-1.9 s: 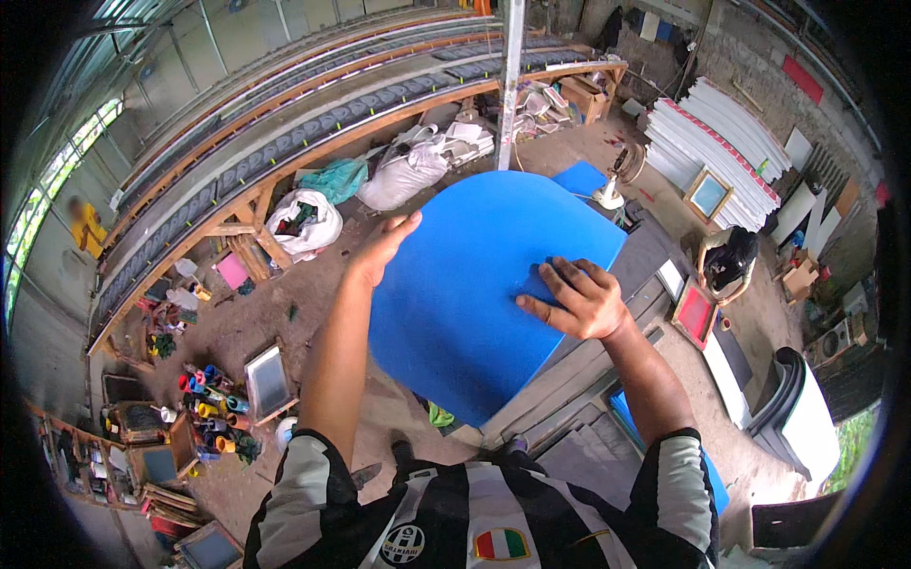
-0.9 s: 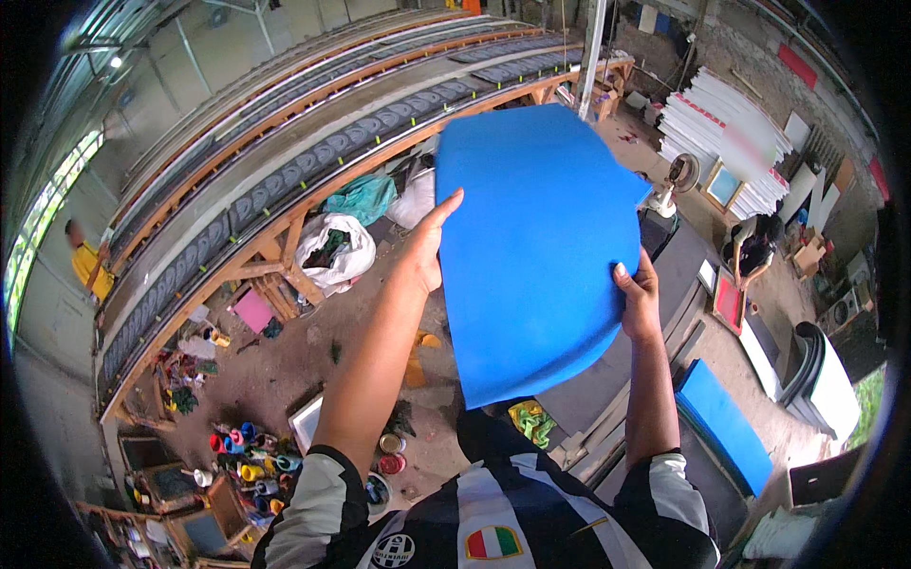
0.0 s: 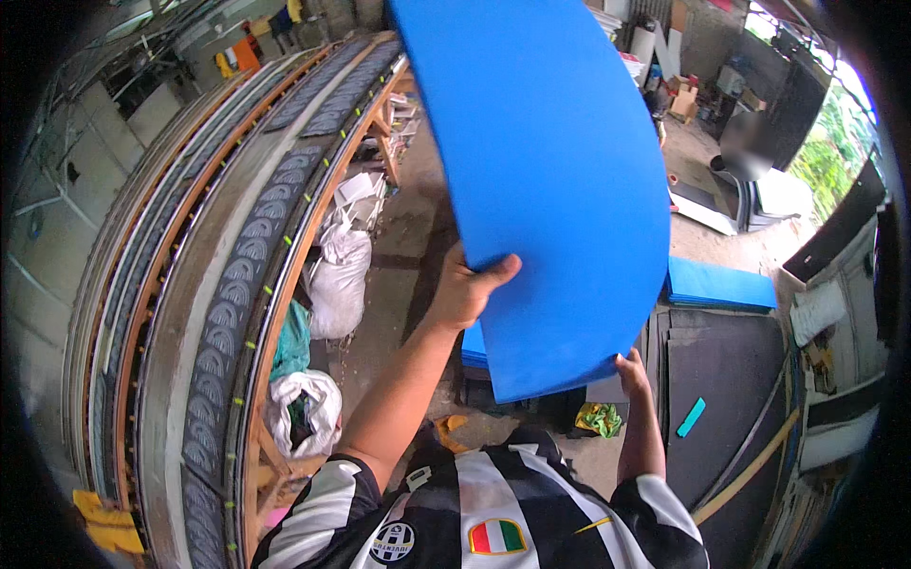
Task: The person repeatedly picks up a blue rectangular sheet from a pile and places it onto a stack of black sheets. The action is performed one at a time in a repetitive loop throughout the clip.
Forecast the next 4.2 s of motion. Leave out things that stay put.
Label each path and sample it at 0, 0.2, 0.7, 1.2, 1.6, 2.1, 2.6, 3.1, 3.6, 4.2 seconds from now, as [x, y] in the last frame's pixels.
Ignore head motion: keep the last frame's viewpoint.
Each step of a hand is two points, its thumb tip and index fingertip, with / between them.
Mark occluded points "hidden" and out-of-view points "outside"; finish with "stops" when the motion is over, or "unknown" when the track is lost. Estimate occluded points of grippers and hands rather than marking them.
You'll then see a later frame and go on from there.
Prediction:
long blue foam sheets: [555, 185] [597, 198] [594, 299] [547, 298] [510, 255] [511, 227] [511, 227] [505, 231] [509, 254] [511, 259]
left hand: [515, 258]/[513, 237] [542, 242]/[542, 223] [564, 284]/[561, 275] [517, 283]/[517, 280] [483, 262]/[481, 267] [477, 275]/[476, 285] [477, 262]/[473, 272] [471, 275]/[466, 283] [469, 292]/[460, 293] [463, 300]/[451, 298]
right hand: [614, 356]/[614, 340] [631, 383]/[637, 375] [621, 457]/[640, 446] [569, 406]/[589, 402] [531, 332]/[545, 332] [534, 306]/[542, 314] [531, 309]/[538, 310] [534, 298]/[543, 299] [523, 352]/[532, 352] [517, 359]/[529, 357]

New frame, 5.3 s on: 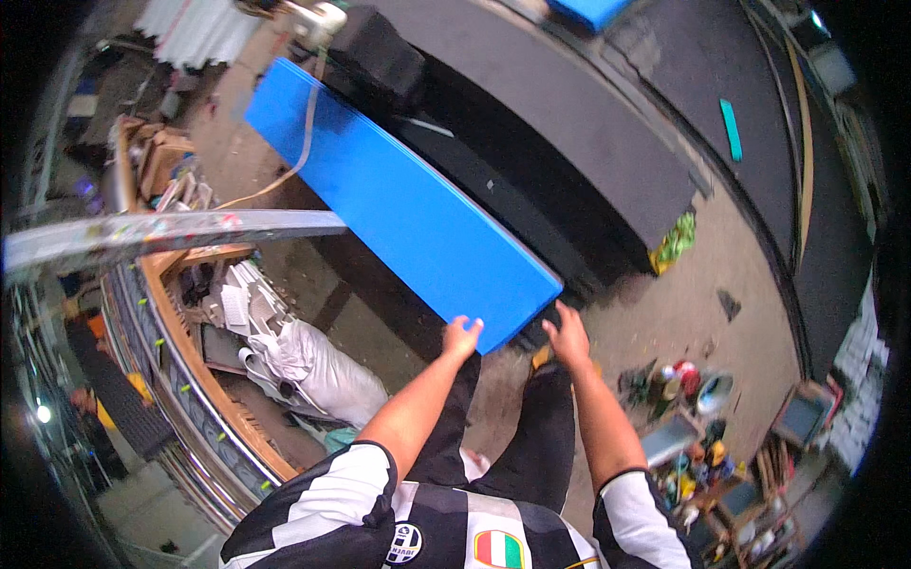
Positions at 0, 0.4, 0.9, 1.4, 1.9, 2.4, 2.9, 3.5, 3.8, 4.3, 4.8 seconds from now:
left hand: [481, 320]/[465, 319] [557, 357]/[547, 347] [620, 417]/[611, 393] [697, 368]/[689, 349] [747, 325]/[735, 308] [800, 224]/[786, 214] [832, 164]/[822, 155] [816, 94]/[807, 88] [771, 39]/[761, 36] outside [598, 31]/[594, 35]
right hand: [545, 324]/[560, 302] [568, 367]/[572, 340] [627, 419]/[633, 392] [713, 381]/[712, 354] [754, 326]/[748, 304] [814, 229]/[805, 212] [847, 168]/[837, 148] [833, 98]/[821, 82] [782, 40]/[769, 27] outside [601, 36]/[582, 28]

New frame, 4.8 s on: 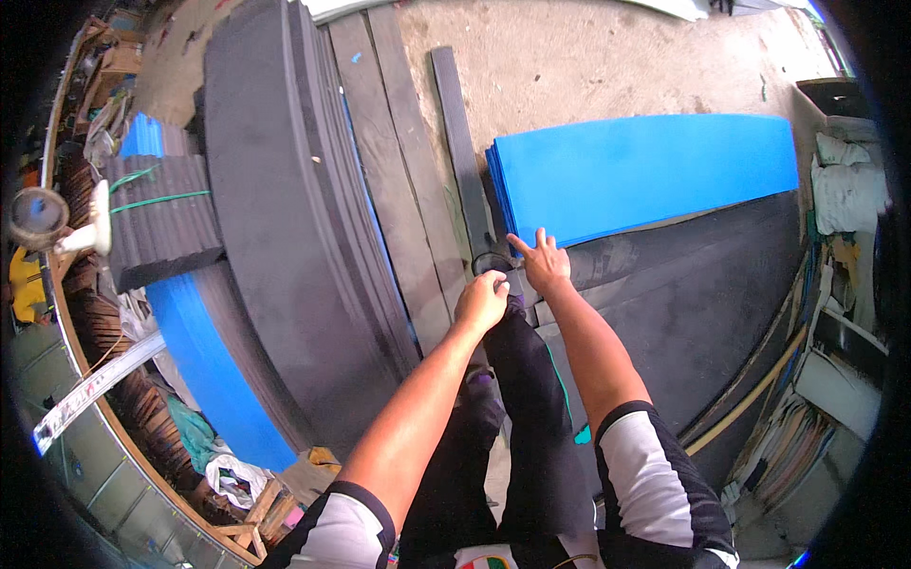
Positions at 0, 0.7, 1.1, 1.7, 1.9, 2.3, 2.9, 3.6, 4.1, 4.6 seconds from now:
long blue foam sheets: [648, 171] [636, 174] [643, 174] [649, 180] [650, 197] [638, 277] [324, 502] outside outside outside
left hand: [505, 284]/[500, 276] [516, 254]/[512, 245] [525, 254]/[513, 251] [526, 239]/[521, 242] [440, 300]/[402, 282] [491, 341]/[488, 332] [321, 559]/[303, 537] outside outside outside
right hand: [528, 263]/[515, 233] [541, 254]/[535, 228] [539, 253]/[532, 229] [599, 243]/[587, 217] [599, 262]/[581, 239] [546, 331]/[536, 303] [568, 373]/[513, 369] outside outside outside

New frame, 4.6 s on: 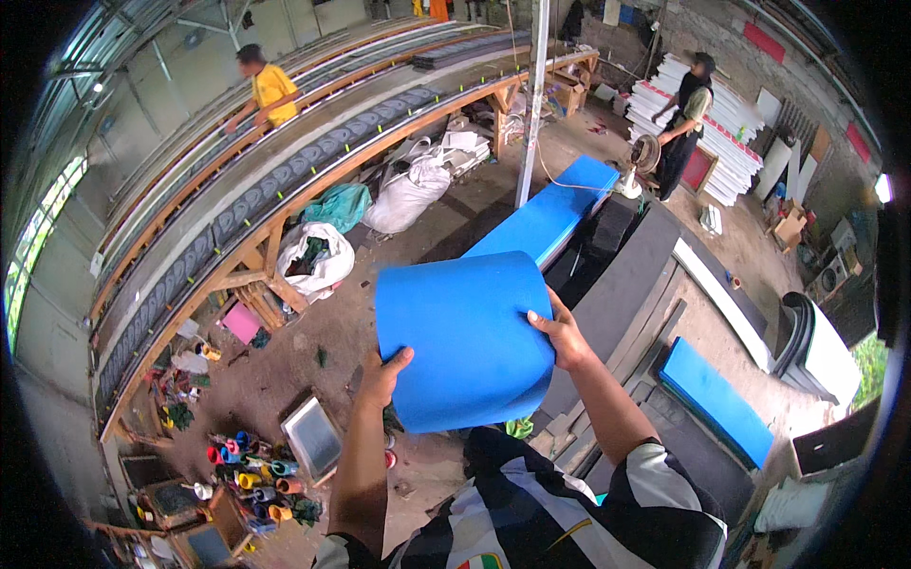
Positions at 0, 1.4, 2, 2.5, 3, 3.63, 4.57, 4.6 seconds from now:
long blue foam sheets: [464, 334] [518, 264] [515, 252] [522, 242] [535, 229] [522, 241] stops
left hand: [410, 349]/[399, 327] [507, 228]/[511, 234] [510, 220]/[513, 229] [502, 233]/[502, 240] [494, 237]/[494, 247] [480, 251]/[475, 256] [469, 264]/[458, 257] [468, 266]/[456, 259]
right hand: [530, 311]/[531, 283] [509, 348]/[526, 354] [501, 313]/[517, 319] [502, 291]/[512, 298] [536, 255]/[542, 267] [505, 286]/[513, 293] [476, 319]/[484, 325] [476, 320]/[484, 325]

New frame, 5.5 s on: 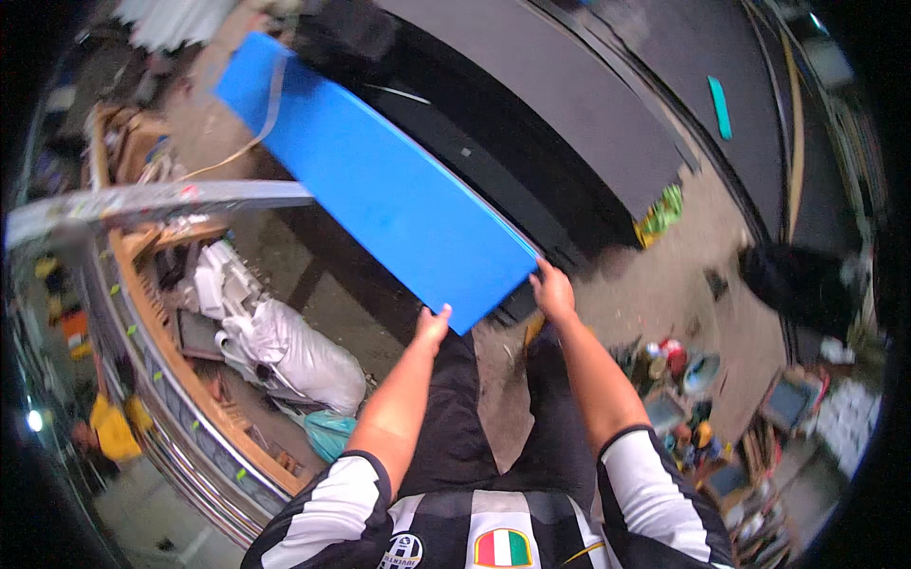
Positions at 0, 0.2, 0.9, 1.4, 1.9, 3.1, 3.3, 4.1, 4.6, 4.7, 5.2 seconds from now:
long blue foam sheets: [382, 188] [367, 98] [367, 98] [367, 98] [367, 98] [333, 138] [327, 135] [360, 146] stops
left hand: [448, 305]/[439, 304] [449, 327]/[447, 329] [258, 297]/[275, 299] [208, 230]/[224, 229] [196, 155]/[220, 167] [250, 111]/[273, 120] [253, 105]/[263, 128] [256, 88]/[241, 85] [216, 141]/[223, 143] [208, 135]/[215, 136] [161, 154]/[175, 148]
right hand: [532, 278]/[539, 258] [498, 310]/[503, 291] [258, 288]/[269, 272] [230, 205]/[248, 205] [240, 106]/[261, 108] [290, 58]/[321, 60] [289, 57]/[318, 60] [287, 59]/[317, 46] [229, 114]/[249, 108] [220, 117]/[240, 110] [164, 152]/[183, 138]

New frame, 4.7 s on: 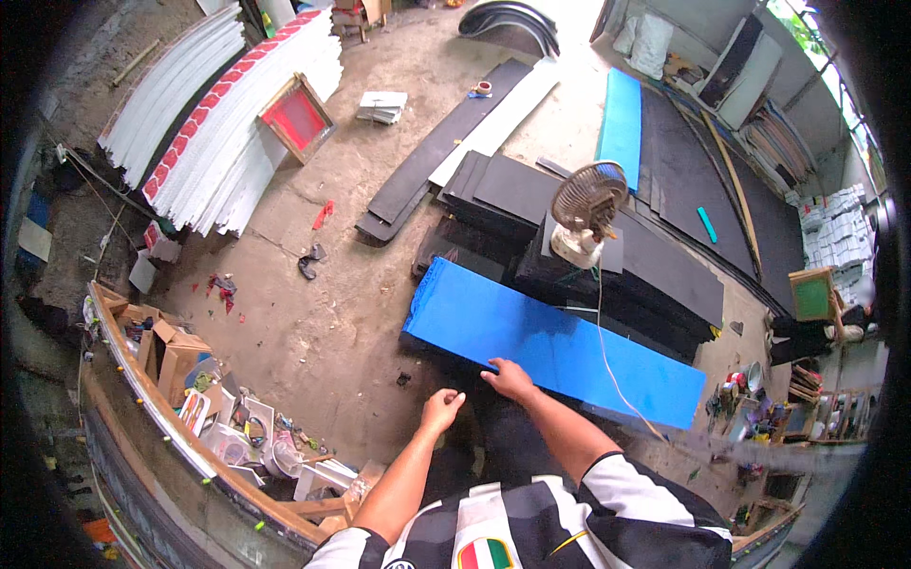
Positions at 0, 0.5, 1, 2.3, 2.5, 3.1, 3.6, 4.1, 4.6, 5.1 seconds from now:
left hand: [463, 395]/[454, 393] [525, 434]/[519, 423] [601, 467]/[597, 460] [752, 463]/[748, 460] [769, 451]/[764, 448] [798, 398]/[794, 395] [801, 344]/[798, 343] [808, 280]/[803, 278] [795, 238]/[790, 237] [769, 211]/[764, 210]
right hand: [483, 373]/[492, 362] [536, 430]/[545, 408] [617, 469]/[623, 452] [760, 470]/[762, 460] [770, 455]/[772, 446] [802, 401]/[799, 393] [809, 343]/[806, 333] [808, 283]/[803, 275] [797, 231]/[789, 223] [772, 203]/[763, 197]

